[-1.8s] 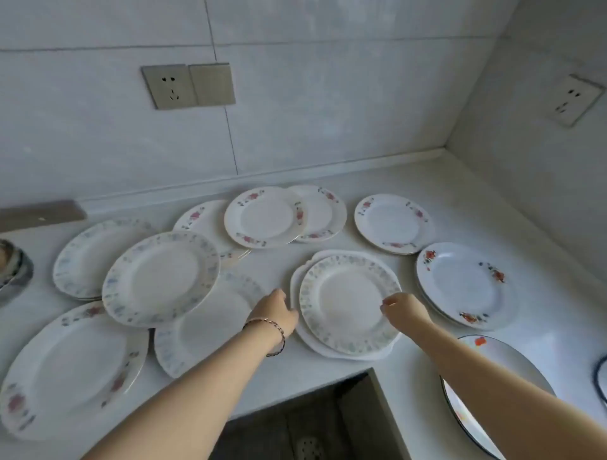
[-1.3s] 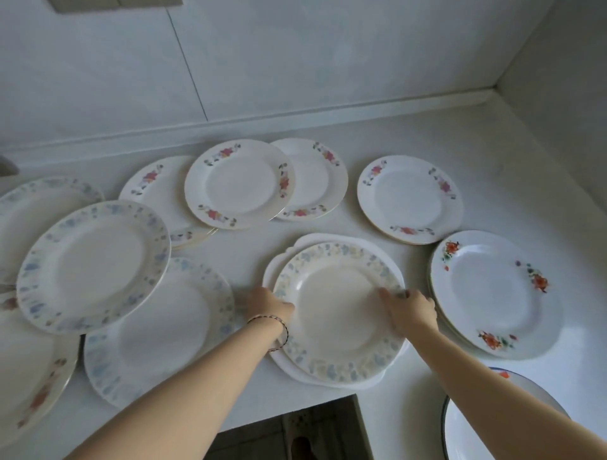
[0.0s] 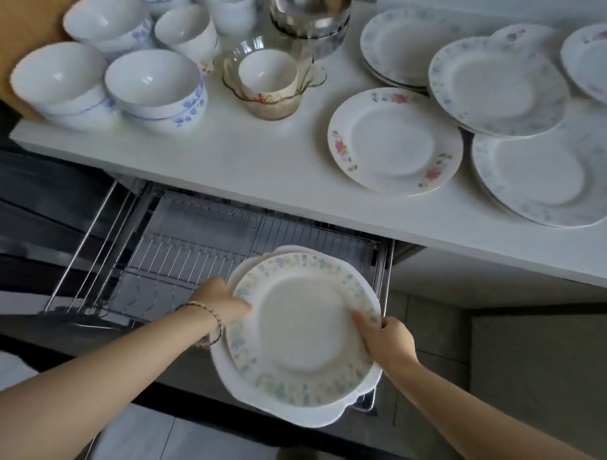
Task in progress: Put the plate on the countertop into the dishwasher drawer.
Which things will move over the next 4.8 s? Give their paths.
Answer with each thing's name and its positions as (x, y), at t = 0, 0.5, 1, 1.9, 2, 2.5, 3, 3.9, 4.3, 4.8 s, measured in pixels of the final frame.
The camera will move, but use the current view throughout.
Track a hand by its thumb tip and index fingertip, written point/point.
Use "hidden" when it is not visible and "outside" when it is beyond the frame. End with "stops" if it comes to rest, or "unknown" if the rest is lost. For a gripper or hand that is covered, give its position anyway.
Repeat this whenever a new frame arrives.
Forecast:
stack of scalloped white plates topped by a pastel-rimmed plate: (299, 334) (313, 273) (319, 270) (329, 283) stops
blue floral plate: (498, 87) (498, 87) (498, 87) (498, 87) (498, 87) (501, 87) (465, 138) (303, 283) (323, 270) (325, 270)
left hand: (249, 308)/(238, 305) (276, 264)/(269, 259) (288, 267)/(279, 262) (340, 151)/(347, 155) (351, 138)/(349, 141) (461, 122)/(451, 103) (406, 189)/(393, 167) (265, 303)/(257, 290) (283, 278)/(274, 270) (284, 280)/(279, 265)
right hand: (354, 308)/(364, 328) (347, 268)/(352, 276) (351, 284)/(364, 275) (432, 174)/(420, 168) (464, 132)/(465, 119) (532, 107)/(551, 90) (497, 162)/(512, 137) (321, 308)/(346, 298) (337, 297)/(358, 291) (344, 304)/(344, 306)

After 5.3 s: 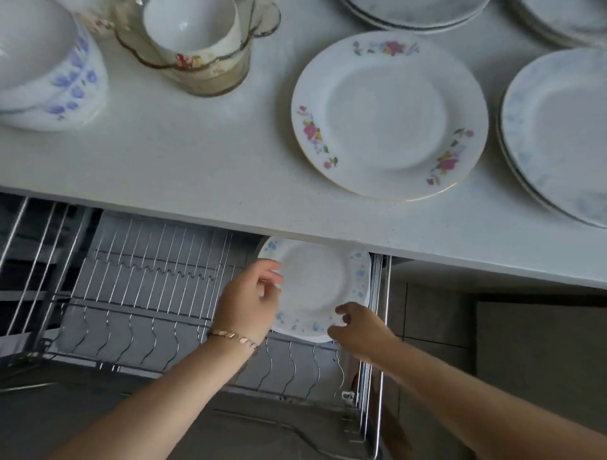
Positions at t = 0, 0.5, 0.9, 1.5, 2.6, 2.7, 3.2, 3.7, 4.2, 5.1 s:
large pink floral plate: (389, 116) (415, 95) (389, 128) (256, 370) (313, 282) (313, 282) (329, 296) stops
stack of blue floral plates: (564, 138) (564, 138) (564, 138) (564, 138) (564, 138) (564, 138) (564, 138) (591, 145) (563, 178) (280, 335)
left hand: (270, 282)/(284, 266) (342, 140)/(328, 147) (307, 173)/(300, 170) (178, 369)/(187, 356) (273, 297)/(258, 270) (275, 299)/(261, 273) (331, 284)/(343, 279) (543, 146)/(493, 131) (499, 181)/(497, 157) (220, 331)/(226, 311)
right hand: (330, 325)/(333, 306) (459, 66)/(474, 43) (434, 107)/(456, 90) (327, 358)/(340, 330) (350, 289)/(365, 268) (351, 292)/(364, 266) (380, 306)/(360, 295) outside outside (323, 343)/(338, 324)

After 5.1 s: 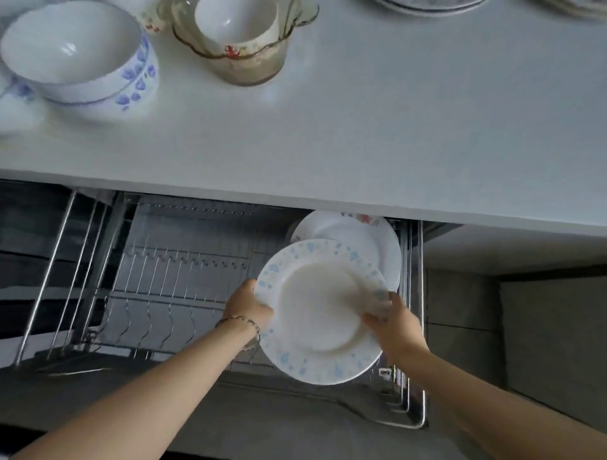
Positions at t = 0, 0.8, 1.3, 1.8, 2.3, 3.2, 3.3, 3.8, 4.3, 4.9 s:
stack of blue floral plates: (321, 311) (342, 269) (342, 261) (376, 270) stops
stack of blue floral plates: (432, 6) (432, 6) (432, 6) (432, 6) (432, 6) outside outside (570, 93) (369, 306) (340, 278)
left hand: (265, 308)/(268, 291) (298, 280)/(290, 265) (305, 289)/(300, 285) (493, 193)/(508, 201) outside (406, 1)/(383, 1) (440, 5)/(410, 8) (574, 174)/(479, 167) (352, 398)/(310, 366) (309, 309)/(278, 295)
right hand: (365, 314)/(376, 297) (381, 292)/(395, 285) (381, 289)/(384, 290) outside/(585, 209) outside outside outside outside (466, 298)/(447, 263) (382, 294)/(392, 278)

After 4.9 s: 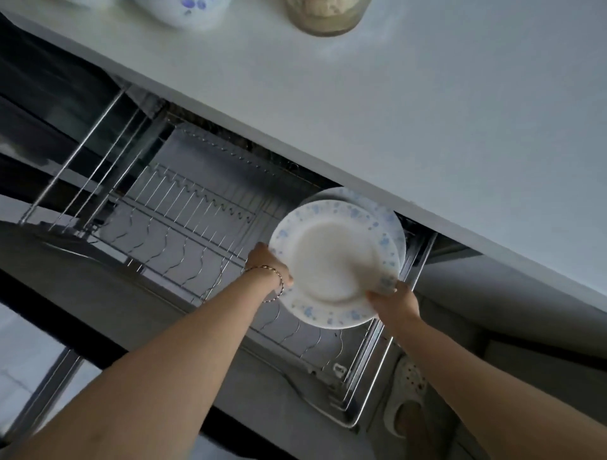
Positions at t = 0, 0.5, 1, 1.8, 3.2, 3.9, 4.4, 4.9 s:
stack of blue floral plates: (333, 264) (341, 250) (344, 248) hidden (325, 298) stops
black-rimmed plate with orange flowers: hidden hidden hidden hidden outside (337, 263) (353, 244) (354, 254)
left hand: (292, 279)/(268, 256) (295, 258)/(281, 235) (311, 258)/(293, 251) outside outside (307, 249)/(299, 252) (321, 240)/(322, 224) (307, 248)/(313, 231)
right hand: (366, 293)/(383, 283) (373, 291)/(388, 275) (362, 294)/(375, 291) outside outside (371, 306)/(380, 274) (382, 284)/(386, 265) (389, 304)/(384, 294)

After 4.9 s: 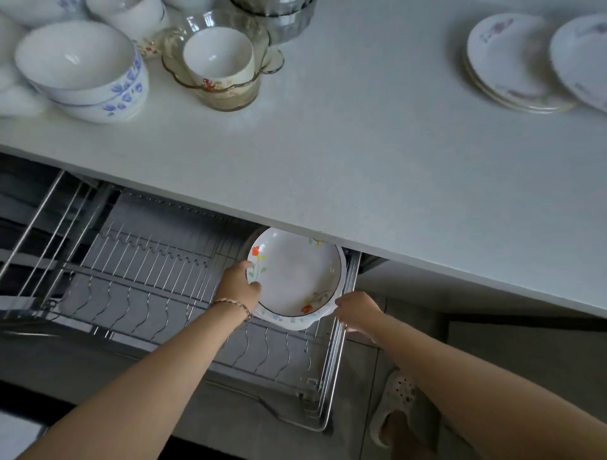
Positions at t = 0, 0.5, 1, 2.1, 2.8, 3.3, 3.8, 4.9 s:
small pink floral plate: (583, 59) (583, 59) (583, 59) (325, 181) (170, 288) (192, 264) (191, 260) hidden
left hand: (253, 281)/(257, 264) (437, 133)/(454, 135) (578, 83)/(538, 78) (260, 238)/(257, 212) (109, 298)/(118, 297) (157, 285)/(158, 279) (162, 286)/(147, 275) (481, 114)/(494, 108)
right hand: (333, 313)/(330, 305) (505, 159)/(480, 161) outside (382, 193)/(413, 161) (192, 314)/(219, 296) (215, 284)/(228, 275) (219, 305)/(230, 287) outside/(606, 100)

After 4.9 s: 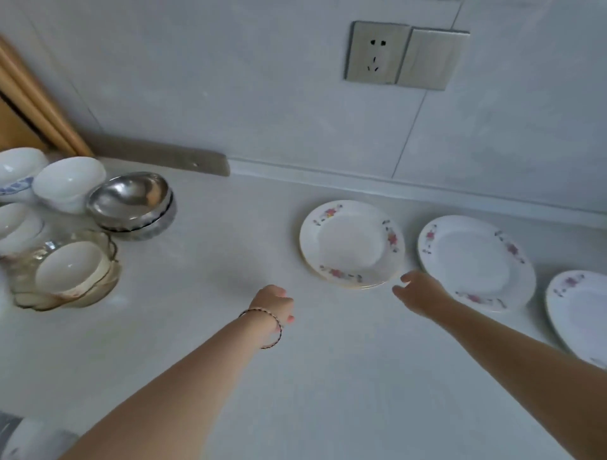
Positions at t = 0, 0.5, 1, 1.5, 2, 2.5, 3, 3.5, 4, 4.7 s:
stack of small pink floral plates: (351, 244) (353, 243) (227, 318) outside outside (42, 454) (41, 451) outside hidden hidden
small pink floral plate: (476, 263) (476, 263) (476, 263) (476, 263) (476, 263) (476, 263) (476, 263) (476, 263) (476, 263) (461, 264)
left hand: (286, 307)/(296, 302) (319, 272)/(309, 254) (192, 374)/(166, 345) outside outside outside outside/(6, 455) outside (300, 404)/(311, 410) (444, 283)/(434, 270)
right hand: (395, 285)/(400, 281) (384, 267)/(388, 259) (281, 335)/(289, 310) outside outside outside outside outside (394, 423)/(384, 417) (511, 299)/(510, 294)

